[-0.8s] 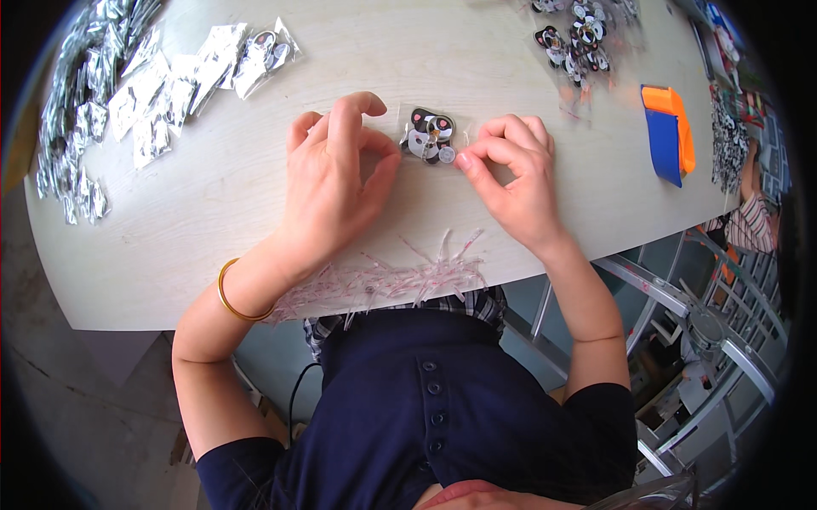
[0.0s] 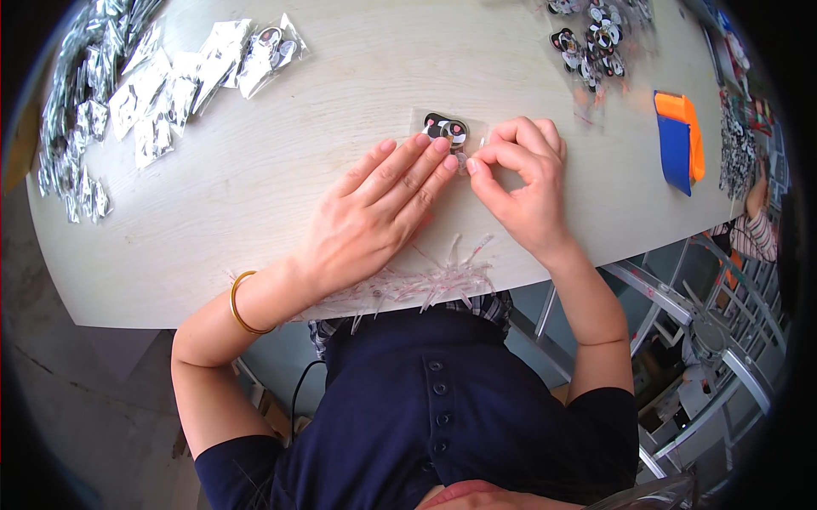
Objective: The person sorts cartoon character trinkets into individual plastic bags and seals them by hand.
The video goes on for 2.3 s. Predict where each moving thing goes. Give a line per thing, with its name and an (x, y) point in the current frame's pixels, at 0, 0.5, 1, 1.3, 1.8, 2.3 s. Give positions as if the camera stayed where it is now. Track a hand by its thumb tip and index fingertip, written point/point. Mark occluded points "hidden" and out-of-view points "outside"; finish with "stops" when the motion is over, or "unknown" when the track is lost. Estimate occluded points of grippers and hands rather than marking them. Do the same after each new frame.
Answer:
panda trinket in clear bag: (443, 140) (441, 140) (445, 142) (447, 139) (236, 39) (156, 63)
left hand: (411, 214)/(451, 157) (414, 212)/(449, 156) (414, 206)/(453, 153) (442, 192)/(484, 141) (318, 77)/(308, 14) (408, 151)/(450, 108)
right hand: (469, 166)/(480, 168) (479, 168)/(488, 165) (498, 179)/(484, 140) (498, 188)/(496, 159) (484, 32)/outside (471, 197)/(465, 176)

